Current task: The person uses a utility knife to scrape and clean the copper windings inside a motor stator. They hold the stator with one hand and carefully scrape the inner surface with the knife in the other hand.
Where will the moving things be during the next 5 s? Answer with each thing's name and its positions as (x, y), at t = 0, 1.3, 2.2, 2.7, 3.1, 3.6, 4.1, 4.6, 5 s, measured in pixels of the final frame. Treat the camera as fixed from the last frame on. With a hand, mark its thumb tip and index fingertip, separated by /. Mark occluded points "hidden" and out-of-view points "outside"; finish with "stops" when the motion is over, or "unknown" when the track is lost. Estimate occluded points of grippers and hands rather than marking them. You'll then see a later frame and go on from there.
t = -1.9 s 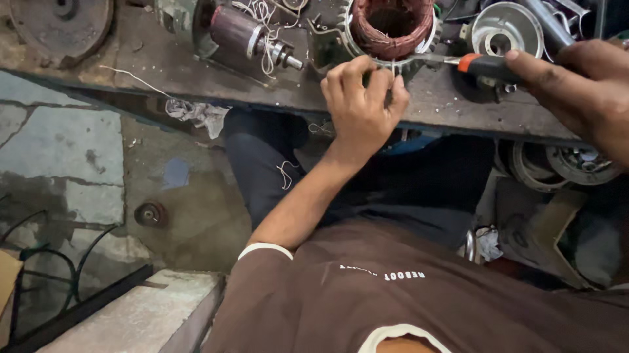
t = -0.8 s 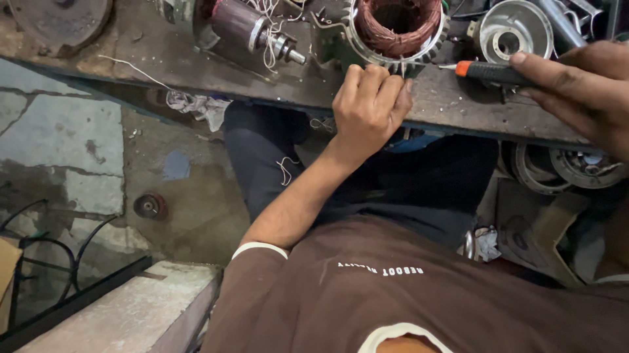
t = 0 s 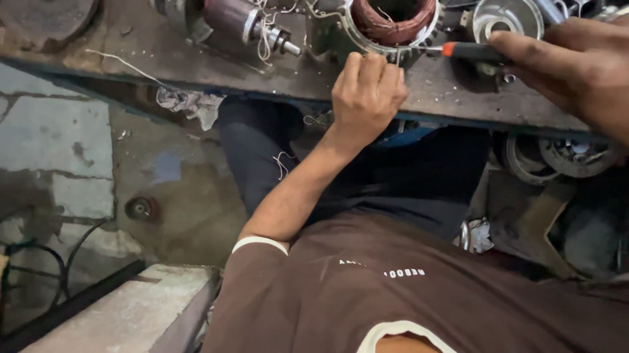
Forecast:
orange and black utility knife: (466, 51) (473, 71) (479, 74) (472, 74) (481, 72) (471, 74) (482, 68) (513, 157) (509, 159)
motor stator with copper windings: (392, 18) (392, 18) (392, 18) (392, 18) (392, 18) (392, 18) (392, 18) (392, 18) (419, 42)
short piece of white string: (398, 60) (402, 77) (401, 81) (402, 80) (403, 78) (400, 81) (402, 79) (396, 154) hidden
left hand: (399, 69)/(384, 78) (406, 85)/(393, 96) (401, 91)/(386, 104) (409, 89)/(390, 105) (406, 85)/(388, 105) (405, 90)/(388, 105) (411, 94)/(392, 106) (379, 172)/(378, 143) (412, 90)/(430, 70)
right hand: (515, 71)/(497, 42) (522, 101)/(504, 65) (525, 99)/(508, 65) (520, 107)/(509, 62) (515, 105)/(503, 65) (525, 104)/(514, 61) (536, 99)/(527, 58) (526, 177)/(537, 156) (515, 175)/(531, 157)

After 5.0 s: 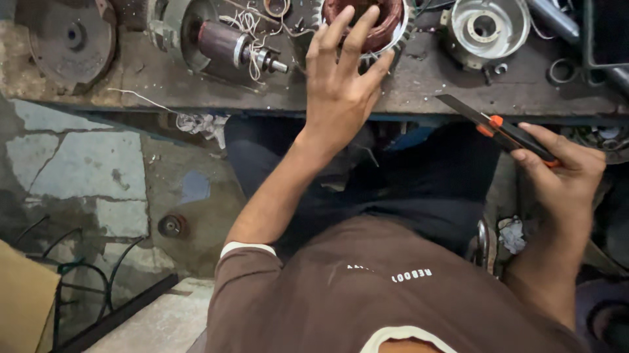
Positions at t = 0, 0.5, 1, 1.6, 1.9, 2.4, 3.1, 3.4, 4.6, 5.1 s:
orange and black utility knife: (505, 133) (483, 95) (442, 44) (430, 35) (449, 40) (479, 109) (472, 124) (453, 127) (423, 143) (482, 118)
motor stator with copper windings: (366, 25) (358, 20) (358, 20) (358, 20) (358, 20) (358, 20) (358, 20) (358, 38) (362, 34) (374, 34)
left hand: (378, 74)/(389, 51) (376, 71)/(373, 60) (368, 79)/(374, 67) (376, 74)/(372, 70) (370, 80)/(367, 78) (359, 54)/(338, 47) (324, 49)/(319, 50) (334, 41)/(324, 24) (346, 20)/(327, 4) (383, 49)/(356, 35)
right hand: (513, 150)/(530, 128) (496, 115)/(515, 81) (480, 70)/(472, 23) (481, 59)/(465, 18) (502, 65)/(490, 22) (484, 124)/(498, 106) (479, 138)/(488, 125) (461, 141)/(466, 128) (432, 154)/(431, 144) (476, 149)/(480, 125)

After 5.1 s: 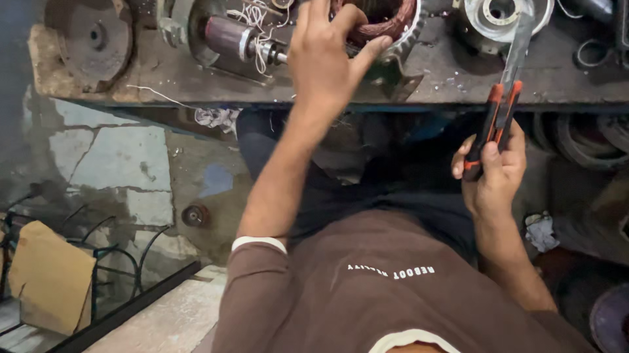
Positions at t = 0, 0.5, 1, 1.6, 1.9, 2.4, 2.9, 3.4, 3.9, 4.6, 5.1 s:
orange and black utility knife: (499, 110) (494, 116) (464, 103) (435, 49) (428, 47) (414, 42) (401, 38) (423, 49) (432, 49) (419, 44) (419, 56)
motor stator with copper windings: (375, 24) (360, 24) (366, 10) (368, 2) (371, 3) (381, 3) (382, 6) (378, 3) stops
left hand: (386, 40)/(356, 26) (339, 14)/outside (348, 5)/outside outside (371, 25)/outside (379, 42)/outside (379, 40)/outside (378, 33)/outside (377, 32)/outside (377, 33)/outside (378, 34)/outside
right hand: (492, 144)/(497, 117) (476, 151)/(500, 121) (473, 125)/(481, 89) (457, 84)/(451, 32) (531, 54)/(522, 27) (430, 75)/outside (408, 65)/(391, 5) (424, 80)/(413, 11) (424, 73)/(409, 5) (405, 58)/(402, 2) (409, 59)/(412, 12)

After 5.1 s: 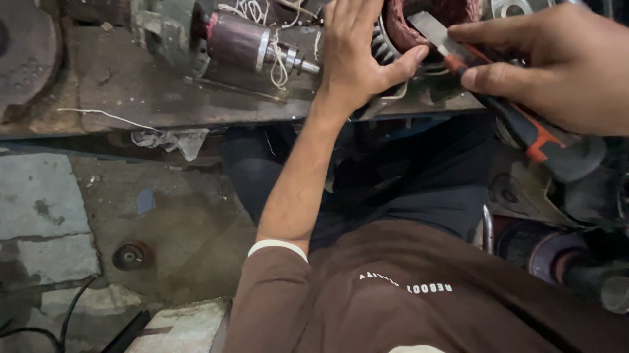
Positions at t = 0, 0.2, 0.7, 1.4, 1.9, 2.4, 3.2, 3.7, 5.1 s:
orange and black utility knife: (478, 78) (478, 76) (481, 77) (544, 141) (473, 135) (455, 90) (448, 84) (443, 85) (435, 107)
motor stator with copper windings: (430, 22) (429, 15) (431, 9) (436, 9) (436, 9) (436, 9) (408, 18) (399, 26) (415, 50)
left hand: (421, 50)/outside (422, 49)/outside (422, 46)/outside (414, 32)/outside outside outside outside outside outside
right hand: (473, 82)/(464, 33) (462, 75)/(457, 21) (453, 93)/(453, 18) (548, 145)/(542, 107) (471, 152)/(475, 104) (442, 111)/(466, 43) (432, 106)/(459, 43) (431, 101)/(458, 46) (414, 121)/(456, 97)

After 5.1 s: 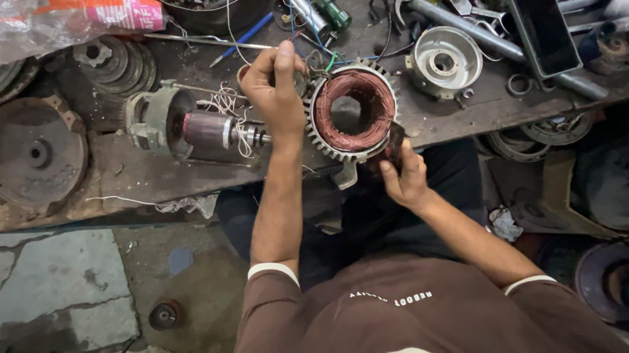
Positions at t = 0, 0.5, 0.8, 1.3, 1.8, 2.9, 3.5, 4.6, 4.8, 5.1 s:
orange and black utility knife: (395, 149) (417, 159) (403, 168) (395, 162) (396, 165) (391, 156) (396, 166) (394, 162) (397, 163) (401, 165)
motor stator with copper windings: (352, 112) (343, 114) (343, 113) (344, 115) (346, 117) (345, 113) (339, 111) (341, 103) (344, 107) (348, 108)
left hand: (285, 45)/(299, 67) (281, 64)/(285, 83) (287, 69)/(289, 86) (300, 80)/(301, 86) (299, 83)/(300, 88) (298, 74)/(297, 85) (285, 73)/(288, 81) (282, 63)/(284, 80) (293, 70)/(288, 82) (297, 74)/(290, 82)
right hand: (383, 163)/(406, 140) (411, 170)/(424, 128) (401, 184)/(399, 140) (393, 178)/(393, 133) (396, 176)/(392, 139) (393, 176)/(383, 130) (396, 183)/(386, 142) (396, 183)/(390, 142) (399, 180)/(390, 142) (403, 182)/(392, 141)

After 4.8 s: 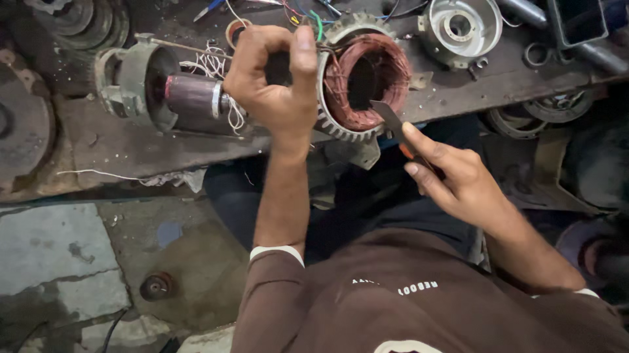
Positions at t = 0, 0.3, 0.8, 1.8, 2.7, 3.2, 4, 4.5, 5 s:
orange and black utility knife: (410, 149) (415, 152) (419, 161) (399, 154) (410, 155) (406, 157) (412, 152) (407, 143) (401, 141)
left hand: (304, 32)/(295, 47) (308, 37)/(297, 48) (308, 39)/(300, 51) (298, 41)/(295, 52) (304, 40)/(296, 51) (310, 42)/(299, 55) (313, 42)/(304, 56) (312, 36)/(305, 51) (304, 34)/(300, 49)
right hand: (410, 169)/(405, 126) (415, 170)/(408, 124) (421, 177)/(411, 132) (393, 176)/(399, 134) (410, 176)/(406, 129) (409, 179)/(405, 134) (408, 169)/(412, 126) (405, 163)/(406, 115) (401, 162)/(401, 118)

